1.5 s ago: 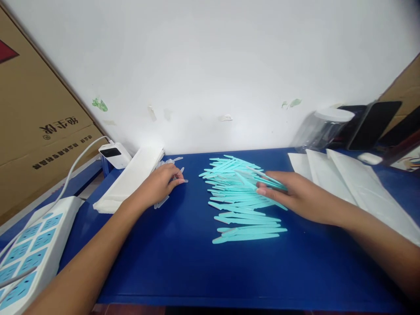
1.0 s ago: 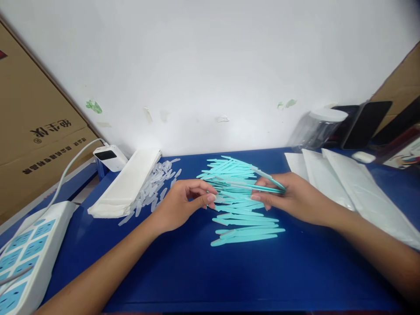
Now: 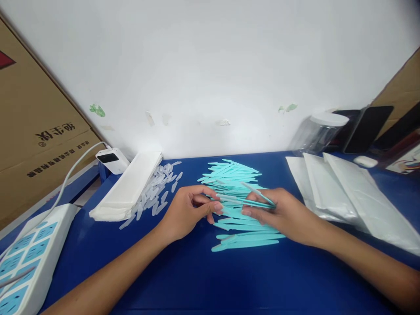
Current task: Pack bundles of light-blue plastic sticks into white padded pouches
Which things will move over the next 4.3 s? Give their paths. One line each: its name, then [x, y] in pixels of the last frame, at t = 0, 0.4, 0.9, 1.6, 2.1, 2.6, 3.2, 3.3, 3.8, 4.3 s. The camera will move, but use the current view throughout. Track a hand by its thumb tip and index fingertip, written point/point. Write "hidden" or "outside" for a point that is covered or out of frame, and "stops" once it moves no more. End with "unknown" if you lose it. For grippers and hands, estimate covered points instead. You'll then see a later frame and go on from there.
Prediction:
bundle of light-blue plastic sticks: [253, 200] [246, 206] [249, 195] [259, 184] [260, 181] stops
left hand: [224, 204]/[217, 202] [223, 200]/[221, 197] [194, 187]/[190, 188] [174, 183]/[170, 184] [187, 189]/[179, 190] [203, 189]/[203, 185] [205, 192]/[205, 192] stops
right hand: [242, 211]/[251, 216] [241, 214]/[256, 219] [249, 212]/[259, 213] [253, 196]/[262, 202] [254, 192]/[264, 197] [256, 190]/[266, 196] stops

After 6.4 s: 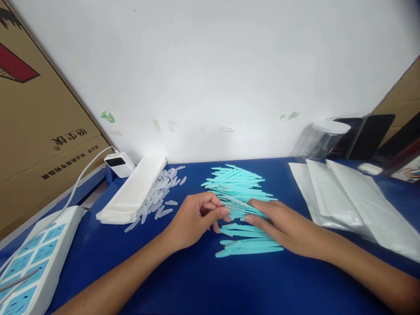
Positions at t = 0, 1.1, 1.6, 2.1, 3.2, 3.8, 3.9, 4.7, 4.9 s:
bundle of light-blue plastic sticks: [244, 207] [267, 185] [267, 183] [268, 177] [254, 192] hidden hidden hidden hidden
white padded pouch: [135, 186] [144, 178] [167, 170] [216, 186] [209, 203] [167, 182] [138, 176] [225, 86] [284, 119]
left hand: [231, 209]/[221, 214] [156, 182]/[135, 175] [165, 160]/[166, 157] [192, 173]/[156, 144] [215, 218]/[221, 181] [199, 192]/[168, 159] [188, 187]/[148, 155] [199, 190]/[159, 148] [202, 189]/[184, 154]
right hand: [246, 217]/[257, 225] [261, 194]/[269, 202] [259, 193]/[265, 202] [259, 188]/[276, 202] [258, 193]/[273, 204] unknown

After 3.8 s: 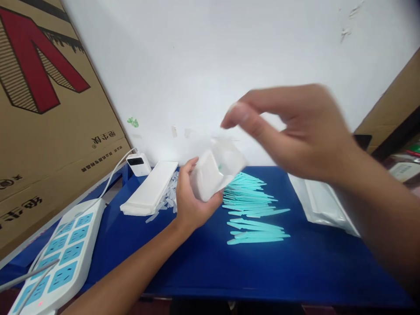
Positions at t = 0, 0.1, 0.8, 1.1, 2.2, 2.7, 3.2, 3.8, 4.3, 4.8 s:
white padded pouch: [215, 171] [203, 165] [250, 115] [284, 135] [283, 148] stops
bundle of light-blue plastic sticks: hidden hidden hidden hidden hidden hidden [259, 190] [262, 190] [260, 193] [248, 200]
small clear plastic cap: hidden hidden hidden hidden hidden [199, 206] [225, 197] [227, 194] [231, 197] [234, 199]
left hand: [219, 187]/[198, 160] [213, 181]/[185, 156] [219, 185]/[194, 151] [220, 186]/[208, 157] [183, 212]/[185, 204] [199, 212]/[193, 210] [228, 204]/[223, 205] [226, 196]/[226, 197] [230, 200]/[230, 200] [233, 201]/[232, 202]
right hand: [233, 113]/[230, 137] [263, 98]/[249, 119] [256, 130]/[257, 136] [292, 134]/[293, 137] [271, 215]/[275, 214] [272, 214]/[275, 215] [270, 199]/[274, 201] [262, 193]/[264, 195] [258, 197]/[260, 198] [254, 205]/[252, 209]

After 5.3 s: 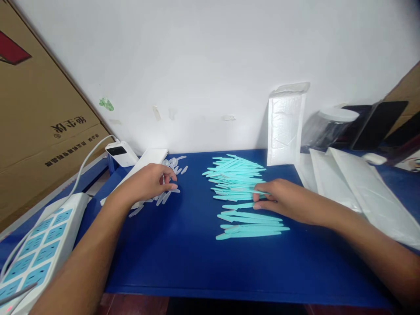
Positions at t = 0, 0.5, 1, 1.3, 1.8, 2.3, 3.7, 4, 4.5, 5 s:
bundle of light-blue plastic sticks: [248, 192] [255, 182] [258, 181] [260, 177] [259, 179] [257, 181] [250, 185] [240, 201] [248, 197] [254, 184]
small clear plastic cap: hidden [192, 188] [208, 180] [211, 179] [211, 182] [215, 183] [220, 182] [227, 195] hidden hidden
left hand: [178, 186]/[175, 183] [196, 190]/[191, 188] [208, 177]/[207, 172] [209, 180]/[208, 175] [210, 178]/[209, 180] [214, 182]/[213, 186] [219, 183]/[217, 187] [227, 190]/[229, 190] [171, 194]/[169, 188] [185, 187]/[178, 189]
right hand: [251, 206]/[259, 207] [253, 191]/[267, 196] [251, 189]/[257, 194] [254, 185]/[257, 192] [252, 189]/[256, 196] [251, 193]/[254, 198] [242, 193]/[247, 199] [242, 205]/[252, 213] [251, 214]/[261, 217] [250, 192]/[264, 200]

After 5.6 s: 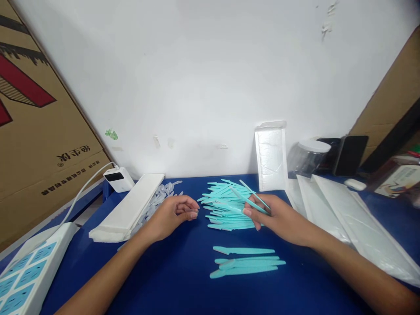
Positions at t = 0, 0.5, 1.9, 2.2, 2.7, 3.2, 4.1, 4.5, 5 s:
bundle of light-blue plastic sticks: [252, 201] [251, 203] [240, 222] [235, 229] [243, 213] [245, 209] [252, 202] [253, 202] [257, 199]
small clear plastic cap: hidden hidden hidden hidden hidden hidden [190, 198] [198, 202] [202, 200]
left hand: [200, 214]/[198, 210] [201, 207]/[205, 204] [219, 225]/[215, 239] [224, 236]/[219, 252] [179, 203]/[174, 203] [171, 212]/[170, 208] [193, 195]/[196, 189] [197, 197]/[197, 196] [199, 200]/[196, 199]
right hand: [243, 212]/[258, 223] [242, 211]/[255, 221] [234, 228]/[249, 238] [232, 239]/[250, 246] [245, 227]/[255, 229] [246, 226]/[250, 223] [246, 208]/[254, 216] [243, 212]/[251, 220] [246, 207]/[253, 218]

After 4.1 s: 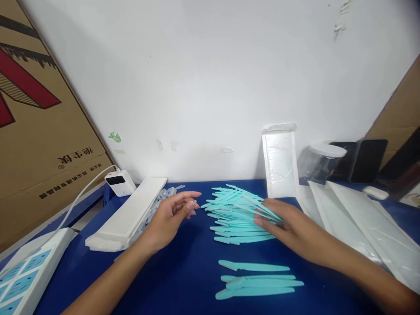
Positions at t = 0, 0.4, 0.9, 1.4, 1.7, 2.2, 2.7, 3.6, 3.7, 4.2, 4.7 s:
bundle of light-blue plastic sticks: [261, 210] [264, 211] [268, 208] [268, 207] [271, 205] [270, 204] [272, 204] [247, 241] [245, 237] [250, 223] [257, 211]
small clear plastic cap: [193, 205] [201, 209] [206, 207] [209, 211] [207, 208] [210, 211] [208, 207] [223, 235] [225, 233] hidden hidden
left hand: [196, 202]/[200, 194] [201, 204]/[201, 202] [203, 207]/[200, 205] [207, 211]/[204, 209] [205, 207]/[202, 207] [208, 210]/[205, 209] [206, 209]/[204, 208] [221, 232]/[219, 232] [223, 233]/[221, 233] [174, 207]/[170, 204] [190, 220]/[180, 223]
right hand: [255, 217]/[264, 226] [252, 222]/[261, 231] [256, 217]/[263, 228] [255, 221]/[263, 229] [257, 217]/[266, 225] [255, 218]/[265, 230] [258, 219]/[269, 230] [244, 252]/[261, 262] [245, 248]/[261, 261] [251, 237]/[261, 243] [255, 221]/[270, 231]

